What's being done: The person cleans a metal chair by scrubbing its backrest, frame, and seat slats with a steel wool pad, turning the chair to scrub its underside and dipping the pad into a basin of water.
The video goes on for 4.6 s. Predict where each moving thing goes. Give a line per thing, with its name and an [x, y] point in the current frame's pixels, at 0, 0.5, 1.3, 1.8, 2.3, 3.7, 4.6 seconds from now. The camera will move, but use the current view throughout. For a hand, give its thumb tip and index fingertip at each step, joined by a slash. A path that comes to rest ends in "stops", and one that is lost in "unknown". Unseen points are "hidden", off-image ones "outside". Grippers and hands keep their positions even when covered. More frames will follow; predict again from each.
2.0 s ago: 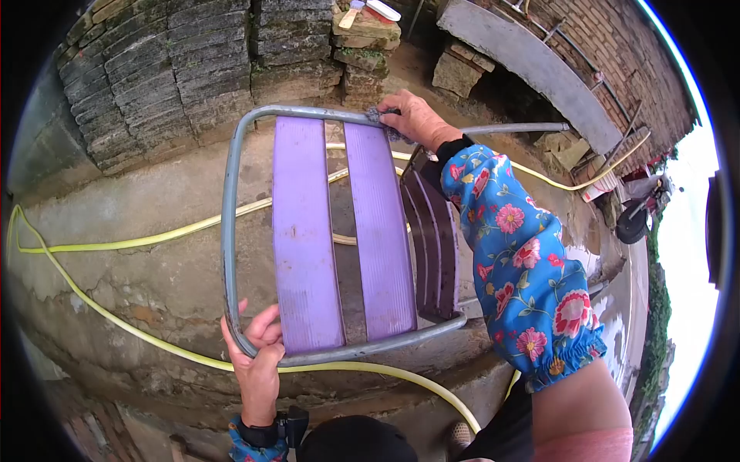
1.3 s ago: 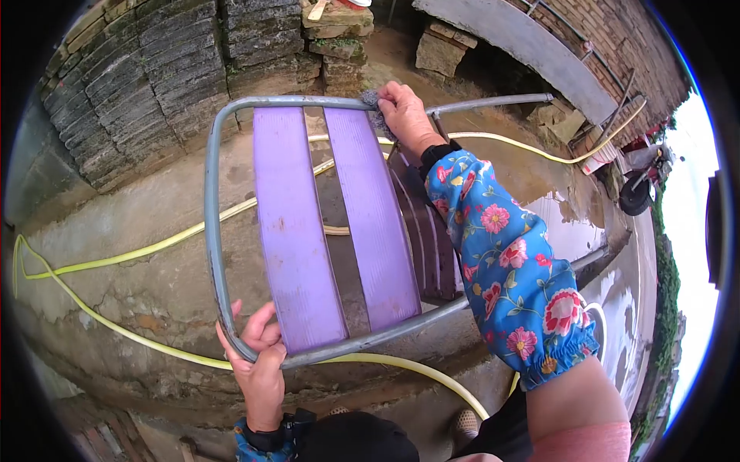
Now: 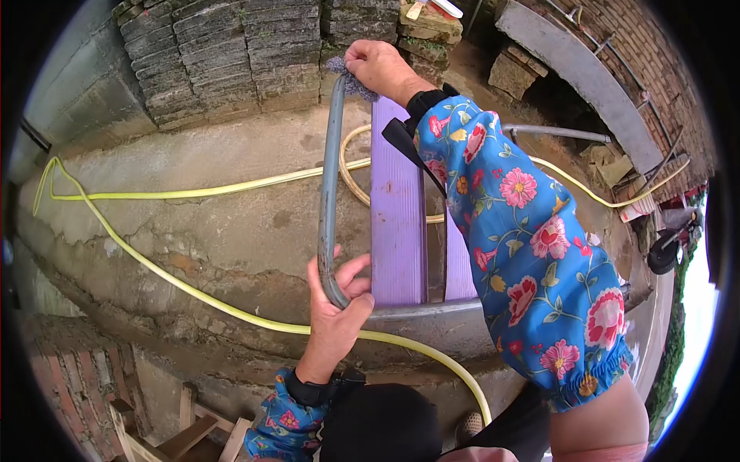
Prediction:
metal chair with purple slats: [456, 248] [465, 203] [464, 230] [458, 223] [467, 219] [468, 242] [434, 201]
steel wool pad: [345, 74] [337, 270] [349, 325] [477, 314] [478, 303] [458, 205] [547, 413]
left hand: [366, 297]/[336, 247] [277, 268]/[333, 239] [308, 269]/[331, 245] [303, 269]/[328, 245] [313, 269]/[335, 246] [358, 288]/[335, 247] [347, 268]/[337, 243]
right hand: [352, 64]/[355, 61] [342, 263]/[339, 253] [374, 325]/[368, 314] [487, 320]/[487, 310] [492, 300]/[487, 289] [467, 213]/[466, 204] [552, 404]/[550, 404]

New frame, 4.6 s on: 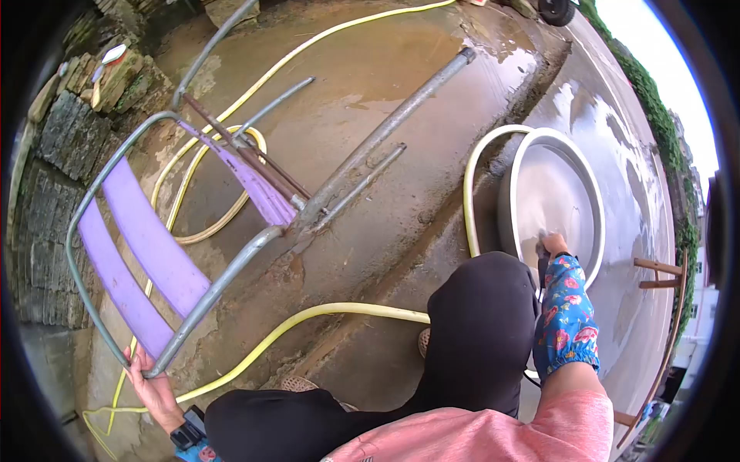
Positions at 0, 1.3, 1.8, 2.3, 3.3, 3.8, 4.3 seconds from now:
metal chair with purple slats: [156, 243] [131, 303] [131, 296] [117, 277] [142, 234] [137, 180] [135, 200]
steel wool pad: [542, 247] [89, 253] [89, 252] [158, 309] [360, 139] [386, 134] [493, 125]
left hand: [132, 357]/[127, 344] [156, 369]/[137, 352] [159, 370]/[138, 352] [151, 367]/[131, 348] [121, 342]/[108, 321] [86, 285]/[80, 268] [100, 294]/[94, 285]
right hand: [540, 234]/[538, 235] [96, 257]/[88, 252] [93, 249]/[88, 248] [153, 292]/[142, 292] [370, 134]/[367, 125] [396, 136]/[398, 127] [502, 126]/[504, 121]

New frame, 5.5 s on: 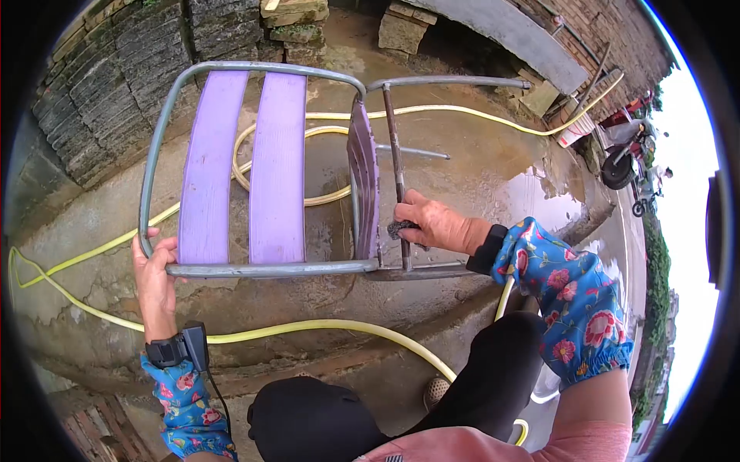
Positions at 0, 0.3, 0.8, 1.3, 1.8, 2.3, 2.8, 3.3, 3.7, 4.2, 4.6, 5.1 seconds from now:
metal chair with purple slats: [279, 167] [278, 170] [274, 175] [284, 156] [284, 166] [267, 182] [248, 205] [251, 202] [252, 203] [254, 201] [253, 203] [258, 198]
steel wool pad: [400, 230] [388, 139] [396, 151] [389, 143] [396, 147] [395, 162] [378, 119] [373, 130] [381, 223] [381, 218] [374, 172] [374, 157]
left hand: [168, 250]/[155, 227] [175, 258]/[157, 235] [172, 256]/[160, 233] [181, 244]/[166, 220] [191, 258]/[199, 223] [257, 270]/[245, 224] [232, 305]/[223, 256] [236, 306]/[223, 256] stops
right hand: [403, 229]/[404, 218] [388, 144]/[390, 134] [397, 163]/[403, 148] [391, 143]/[395, 136] [391, 144]/[402, 137] [397, 168]/[413, 157] [381, 116]/[387, 108] [379, 139]/[377, 129] [386, 205]/[378, 200] [384, 198]/[376, 194] [379, 167]/[374, 166] [377, 154]/[375, 149]

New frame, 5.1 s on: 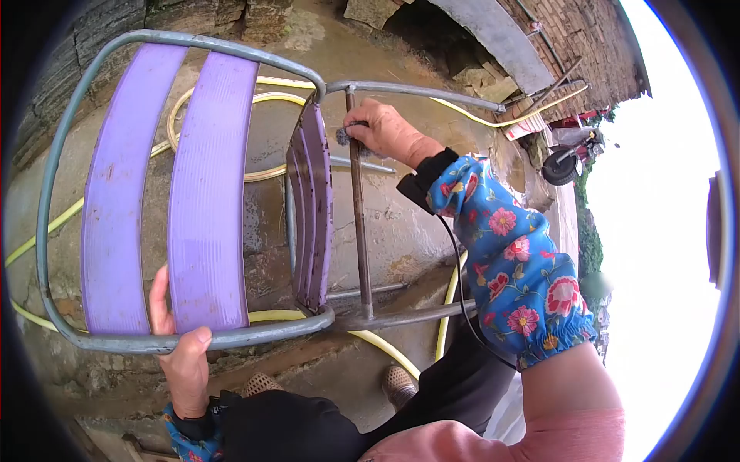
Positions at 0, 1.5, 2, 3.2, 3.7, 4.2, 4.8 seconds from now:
metal chair with purple slats: [210, 185] [197, 213] [196, 223] [201, 255] [204, 253] [204, 262] [202, 260]
steel wool pad: [346, 136] [341, 157] [337, 147] [353, 291] [358, 318] hidden hidden
left hand: [201, 334]/[167, 264] [205, 340]/[170, 271] [206, 335]/[175, 266] [205, 341]/[174, 274] stops
right hand: [350, 133]/[348, 127] [349, 156]/[344, 150] [343, 151]/[341, 146] [371, 284]/[359, 280] [374, 299]/[364, 293] [321, 263]/[314, 259] [330, 272]/[320, 268]

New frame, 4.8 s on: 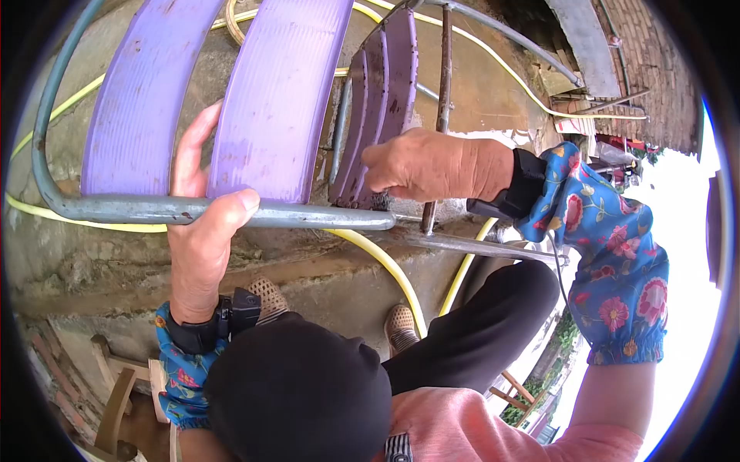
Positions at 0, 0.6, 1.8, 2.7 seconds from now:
metal chair with purple slats: [275, 87] [284, 94] [284, 75] [302, 33]
steel wool pad: hidden [396, 169] [388, 178] [416, 59]
right hand: [399, 169]/[389, 161] [403, 159]/[393, 157] [403, 153]/[395, 151] [425, 52]/[416, 49]

